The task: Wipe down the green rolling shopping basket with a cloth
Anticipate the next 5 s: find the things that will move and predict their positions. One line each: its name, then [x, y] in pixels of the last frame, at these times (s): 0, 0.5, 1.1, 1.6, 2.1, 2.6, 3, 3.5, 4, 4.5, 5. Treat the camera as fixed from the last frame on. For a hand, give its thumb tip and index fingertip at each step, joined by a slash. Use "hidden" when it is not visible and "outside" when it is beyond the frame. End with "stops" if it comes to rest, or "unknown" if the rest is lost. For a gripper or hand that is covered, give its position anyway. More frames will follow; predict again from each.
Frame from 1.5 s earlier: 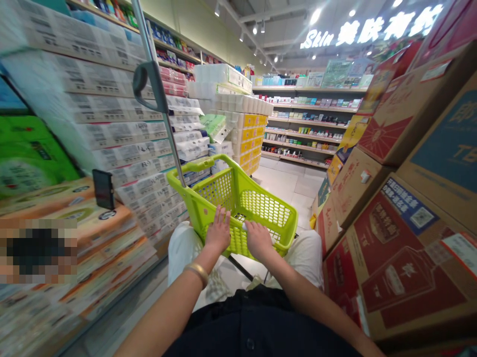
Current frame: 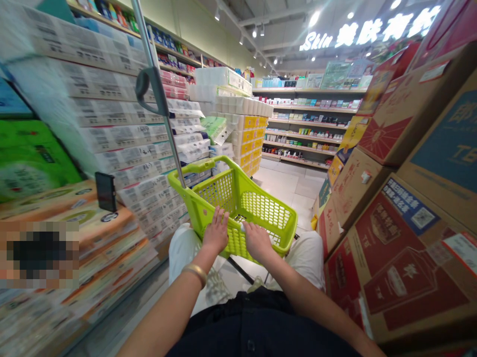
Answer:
green rolling shopping basket: [233, 208] [232, 208] [232, 209] [232, 208] [232, 209] [232, 209] [233, 208] [233, 209] [238, 202] [243, 202] [243, 205]
small white cloth: [243, 227] [244, 229] [249, 232] [253, 237] [251, 234] [242, 227] [256, 236] [253, 233] [270, 229] [246, 230] [266, 236]
left hand: [223, 233]/[227, 213] [223, 232]/[226, 213] [223, 232]/[226, 213] [222, 232]/[226, 214] [221, 232]/[226, 214] [223, 233]/[226, 213] [223, 233]/[226, 214] [224, 232]/[227, 211] [227, 223]/[235, 202] [234, 227]/[239, 208] [233, 248]/[234, 223]
right hand: [249, 235]/[243, 224] [251, 237]/[246, 226] [254, 238]/[249, 227] [262, 244]/[253, 232] [258, 241]/[251, 229] [247, 234]/[241, 224] [263, 243]/[255, 231] [259, 240]/[253, 227] [275, 237]/[269, 225] [252, 241]/[246, 226] [271, 241]/[262, 232]

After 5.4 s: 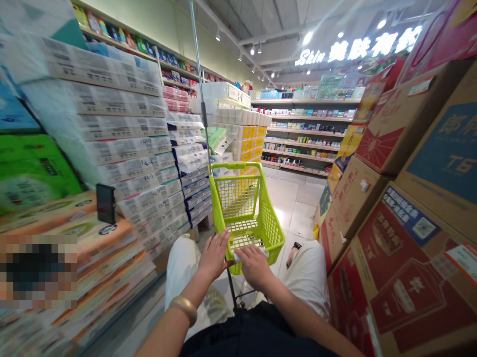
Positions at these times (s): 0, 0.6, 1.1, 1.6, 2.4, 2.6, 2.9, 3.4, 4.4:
small white cloth: [238, 255] [255, 254] [249, 252] [255, 249] [265, 245] [260, 247] [255, 251] [237, 256] [239, 257]
right hand: [245, 261]/[236, 253] [264, 256]/[253, 249] [256, 256]/[245, 249] [248, 257]/[239, 246] [269, 249]/[261, 243] [264, 250]/[257, 245] [259, 253]/[252, 250] [243, 262]/[236, 256] [244, 261]/[239, 256]

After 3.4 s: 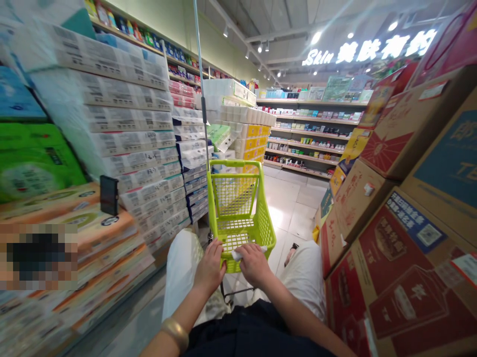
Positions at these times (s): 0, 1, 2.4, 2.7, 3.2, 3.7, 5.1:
small white cloth: [236, 254] [239, 255] [232, 258] [257, 253] [254, 252] [230, 256] [268, 247]
left hand: [221, 261]/[226, 252] [222, 266]/[229, 251] [222, 268]/[230, 251] [222, 269]/[231, 252] [221, 267]/[230, 252] [218, 268]/[227, 252] [232, 272]/[239, 253]
right hand: [243, 259]/[236, 253] [243, 258]/[238, 254] [235, 260]/[232, 257] [259, 256]/[254, 253] [257, 256]/[252, 253] [235, 262]/[231, 257] [267, 257]/[272, 241]

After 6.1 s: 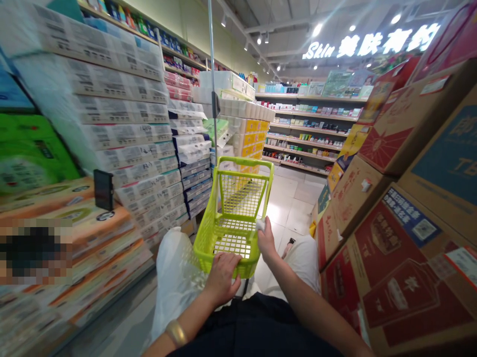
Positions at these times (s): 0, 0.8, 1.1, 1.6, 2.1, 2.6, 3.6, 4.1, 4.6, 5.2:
small white cloth: [260, 225] [262, 225] [259, 241] [258, 242] [258, 237] [260, 227] [262, 232] [246, 256] [249, 244] [234, 245]
left hand: [238, 276]/[244, 262] [240, 277]/[247, 262] [238, 279]/[245, 263] [238, 280]/[245, 264] [237, 281]/[244, 266] [237, 281]/[244, 265] [237, 282]/[244, 267] [236, 280]/[241, 269] [230, 268]/[228, 268] [212, 249]/[215, 248]
right hand: [259, 227]/[267, 213] [261, 232]/[268, 216] [258, 247]/[267, 227] [256, 251]/[260, 231] [257, 246]/[261, 227] [259, 236]/[262, 219] [260, 241]/[267, 221] [248, 262]/[242, 254] [248, 245]/[247, 249] [239, 247]/[232, 244]

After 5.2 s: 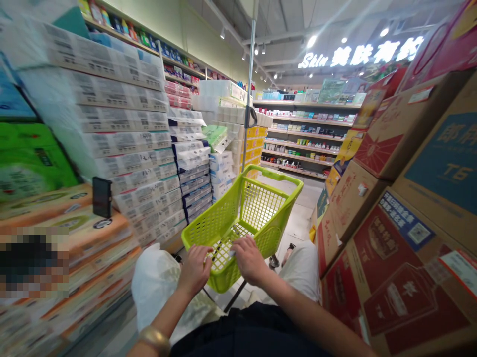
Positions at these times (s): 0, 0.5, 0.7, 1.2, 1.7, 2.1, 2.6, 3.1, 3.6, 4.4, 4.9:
small white cloth: [233, 251] [244, 238] [221, 262] [220, 260] [225, 256] [250, 235] [245, 237] [237, 244] [231, 248] [246, 236] [240, 241]
left hand: [211, 256]/[214, 254] [224, 268]/[220, 269] [223, 269]/[218, 271] [222, 268]/[217, 270] stops
right hand: [237, 253]/[230, 250] [247, 245]/[239, 241] [227, 263]/[220, 261] [228, 263]/[221, 258] [232, 255]/[227, 252] [251, 238]/[246, 236] [248, 239]/[244, 239] [241, 245]/[237, 244] [234, 250]/[231, 249] [247, 237]/[244, 238] [244, 241]/[240, 242]

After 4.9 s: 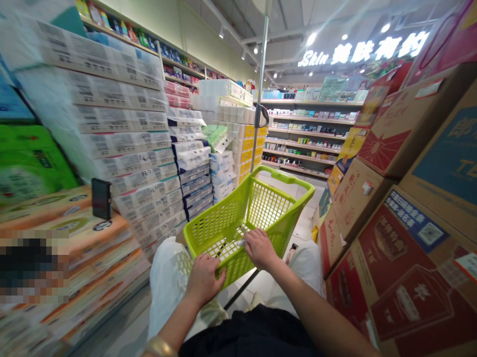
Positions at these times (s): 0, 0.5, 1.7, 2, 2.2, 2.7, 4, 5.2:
small white cloth: [242, 242] [231, 252] [240, 243] [230, 252] [234, 249] [229, 251] [250, 236] [253, 232]
right hand: [246, 243]/[242, 243] [236, 252]/[233, 252] [244, 244]/[240, 244] [234, 251]/[232, 251] [238, 249]/[235, 250] [234, 252]/[231, 252] [251, 238]/[246, 238] [254, 235]/[249, 235]

